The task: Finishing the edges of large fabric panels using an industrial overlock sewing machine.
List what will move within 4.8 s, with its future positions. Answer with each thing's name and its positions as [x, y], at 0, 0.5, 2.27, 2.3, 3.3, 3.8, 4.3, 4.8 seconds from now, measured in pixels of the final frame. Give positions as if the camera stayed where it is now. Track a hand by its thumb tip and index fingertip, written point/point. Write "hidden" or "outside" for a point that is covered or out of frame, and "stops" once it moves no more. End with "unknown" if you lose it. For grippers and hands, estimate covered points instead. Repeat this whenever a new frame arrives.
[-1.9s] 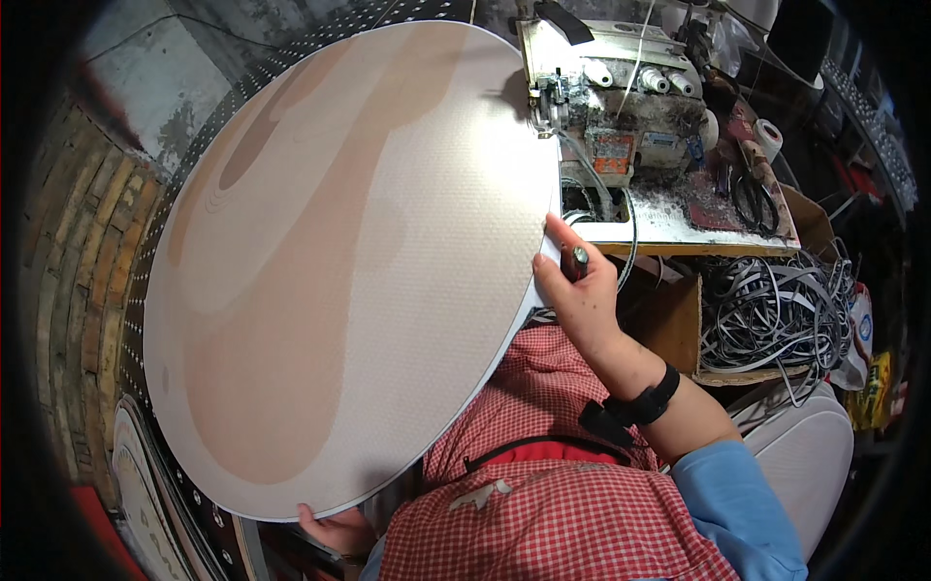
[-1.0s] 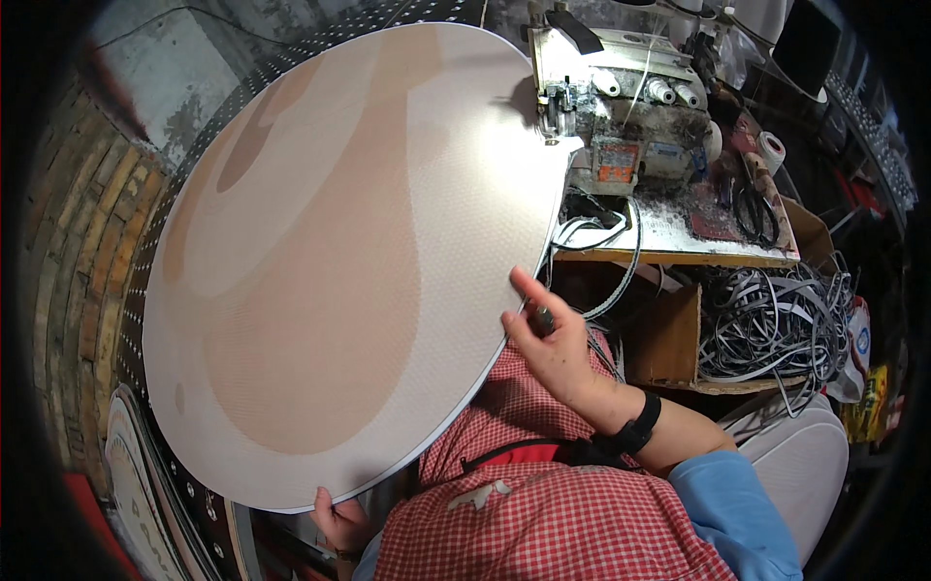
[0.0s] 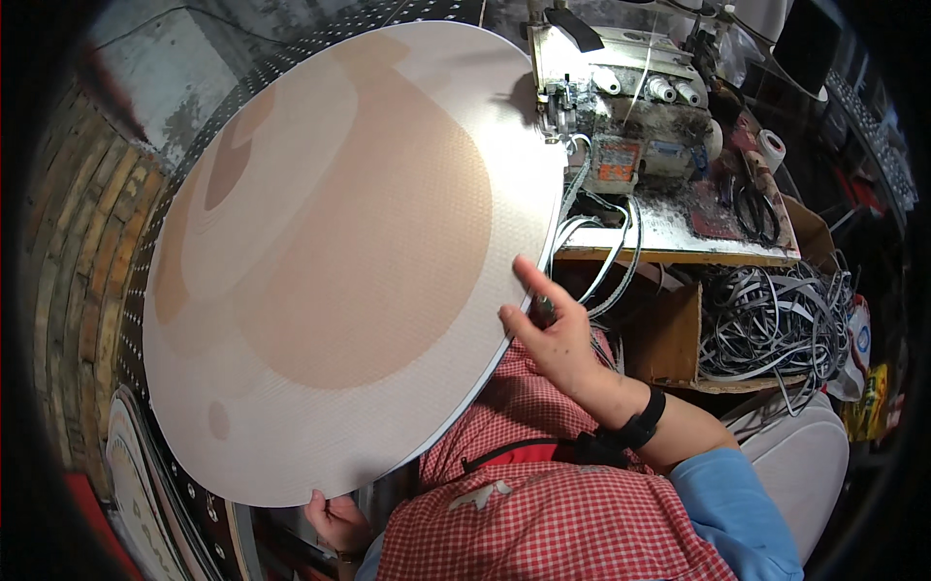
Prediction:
red and black thread snips: [543, 308] [543, 302] [563, 264] [565, 259] [554, 292] [540, 319] [551, 297] [549, 298]
right hand: [513, 300]/[526, 253] [510, 300]/[527, 251] [525, 270]/[534, 232] [530, 262]/[539, 227] [517, 294]/[534, 246] [509, 311]/[523, 259] [515, 299]/[527, 252] [514, 297]/[522, 255]

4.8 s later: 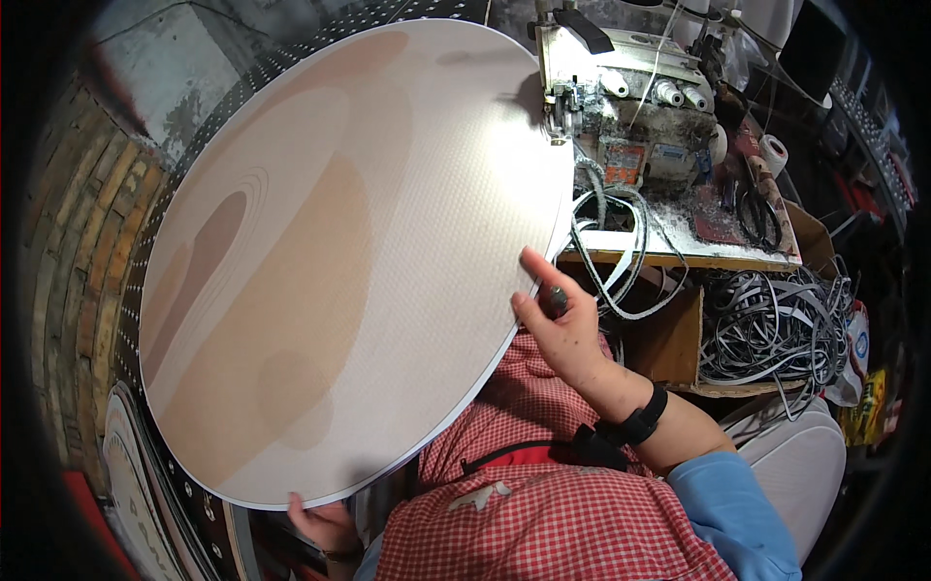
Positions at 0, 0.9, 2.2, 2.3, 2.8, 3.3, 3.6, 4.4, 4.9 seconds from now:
red and black thread snips: [553, 301] [548, 312] [548, 319] [554, 308] [551, 310] [568, 285] [550, 306] [568, 278] [561, 296]
left hand: [288, 497]/[288, 468] [304, 498]/[302, 464] [308, 492]/[312, 466] [312, 493]/[318, 467] [290, 496]/[290, 465] [293, 497]/[293, 468] [295, 497]/[299, 468] [289, 491]/[288, 463] [305, 489]/[297, 460]
right hand: [517, 299]/[526, 257] [515, 309]/[521, 269] [523, 300]/[534, 257] [523, 300]/[531, 261] [518, 307]/[523, 271] [528, 281]/[532, 249] [527, 291]/[535, 251] [531, 282]/[551, 230] [524, 297]/[539, 246]

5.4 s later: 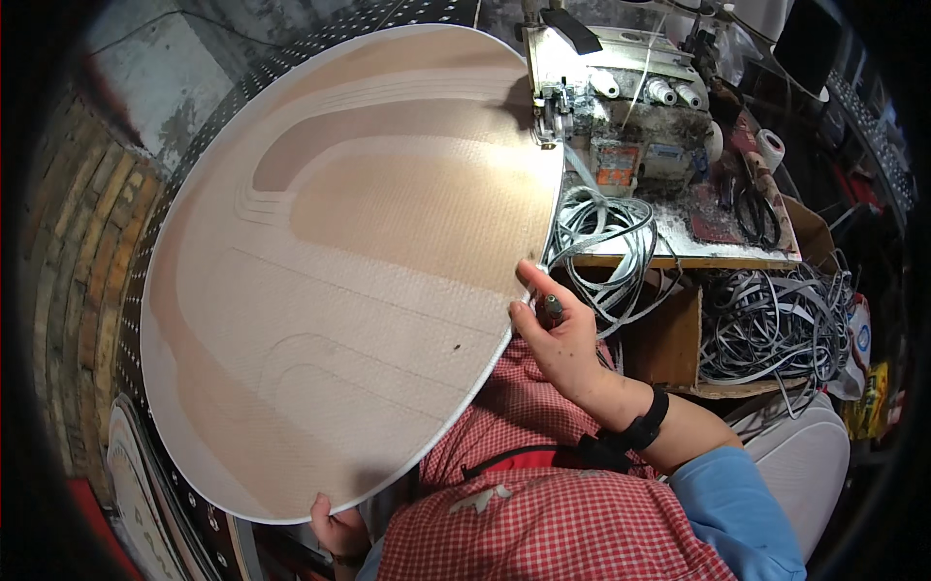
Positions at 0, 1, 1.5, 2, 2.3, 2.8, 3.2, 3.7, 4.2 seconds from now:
round beige patterned mat: [348, 259] [358, 238] [358, 222] [330, 213] [326, 204] [334, 186] [347, 165] [359, 160] [360, 160]
red and black thread snips: [550, 311] [566, 215] [561, 200] [520, 188] [512, 167] [506, 194] [521, 183] [509, 174] [501, 170]
left hand: [316, 500]/[303, 468] [347, 462]/[340, 439] [341, 436]/[341, 414] [289, 406]/[292, 384] [268, 417]/[283, 388] [428, 141]/[478, 121] [472, 127]/[480, 109] stops
right hand: [518, 300]/[526, 262] [532, 215]/[537, 185] [527, 198]/[529, 180] [481, 192]/[496, 170] [471, 170]/[485, 150] [466, 199]/[477, 157] [513, 164]/[492, 181] [511, 150]/[498, 176] [506, 139]/[490, 178]

